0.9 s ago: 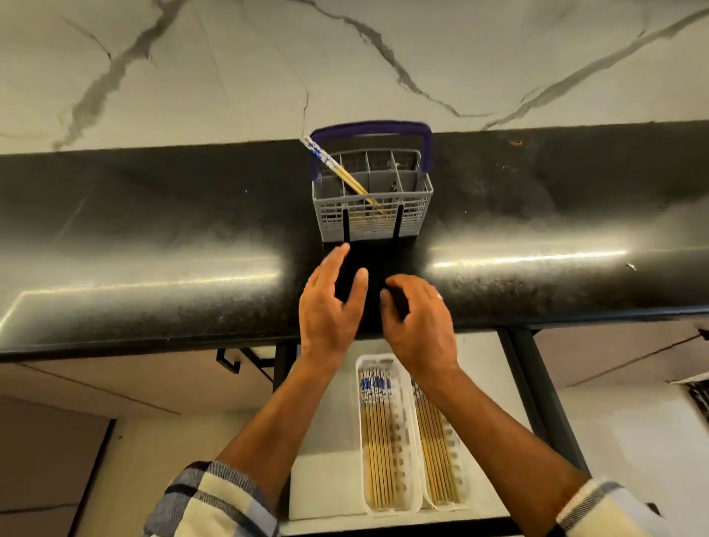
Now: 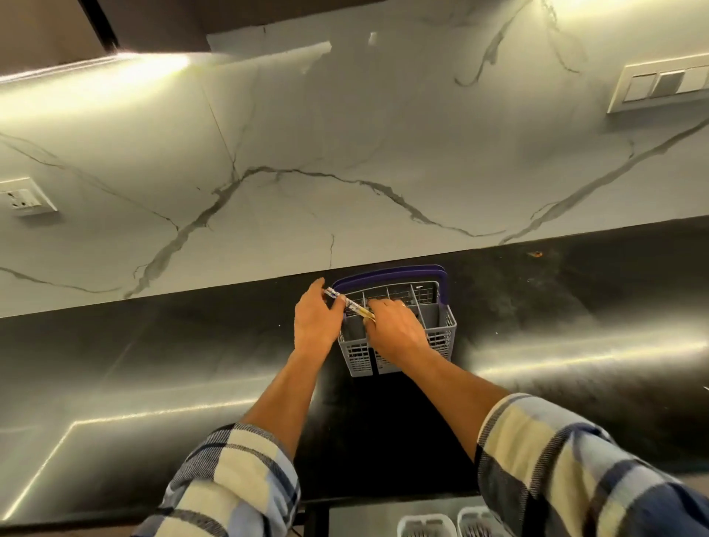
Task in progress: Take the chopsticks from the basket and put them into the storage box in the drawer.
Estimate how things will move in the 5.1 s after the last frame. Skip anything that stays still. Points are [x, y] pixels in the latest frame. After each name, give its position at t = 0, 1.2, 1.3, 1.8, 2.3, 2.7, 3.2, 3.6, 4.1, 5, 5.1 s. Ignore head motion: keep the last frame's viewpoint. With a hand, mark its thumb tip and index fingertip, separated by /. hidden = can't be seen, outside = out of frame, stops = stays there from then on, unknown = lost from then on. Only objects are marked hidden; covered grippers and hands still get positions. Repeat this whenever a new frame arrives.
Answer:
wooden chopstick with blue-patterned top: [359, 310] [391, 244] [399, 237] [411, 229] [330, 212] [352, 278] outside outside hidden hidden hidden
wooden chopstick with blue-patterned top: [361, 309] [395, 244] [403, 237] [416, 229] [504, 198] [521, 250] outside outside hidden hidden hidden
left hand: [339, 298]/[322, 282] [386, 195]/[387, 171] [401, 215]/[406, 192] [414, 228]/[421, 210] [327, 210]/[331, 193] [352, 286]/[358, 268] outside outside outside outside outside
right hand: [367, 316]/[369, 314] [394, 256]/[388, 258] [401, 251]/[394, 255] [417, 249]/[403, 244] [505, 221]/[494, 215] [528, 277]/[517, 269] outside outside outside outside outside

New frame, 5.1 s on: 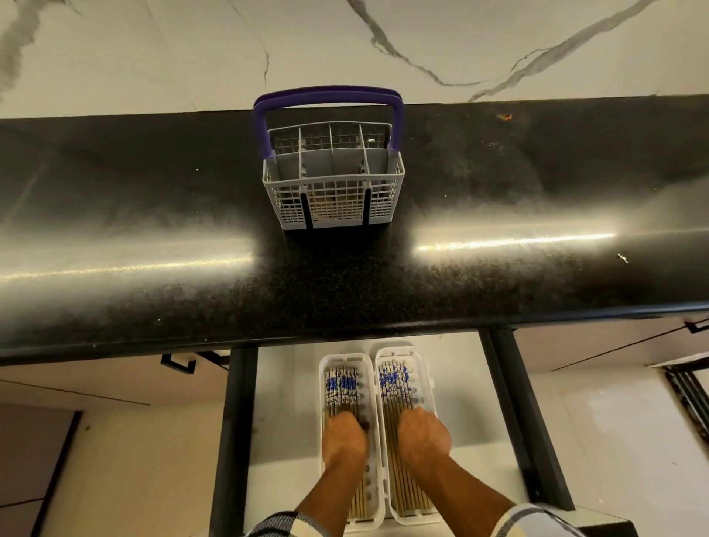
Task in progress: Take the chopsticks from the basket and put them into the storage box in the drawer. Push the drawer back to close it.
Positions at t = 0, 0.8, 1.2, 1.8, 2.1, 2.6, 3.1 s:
kitchen drawer with black handle: [379, 438] [379, 438] [382, 445] [371, 395] [365, 361] [362, 351] [359, 345]
left hand: [356, 423]/[355, 425] outside outside [284, 459]/[282, 363] [287, 378]/[278, 308] [272, 347]/[277, 302] [268, 352]/[278, 303]
right hand: [407, 428]/[406, 427] [452, 535]/[438, 489] outside [462, 438]/[462, 354] [444, 361]/[450, 299] [445, 335]/[445, 286] [445, 337]/[444, 290]

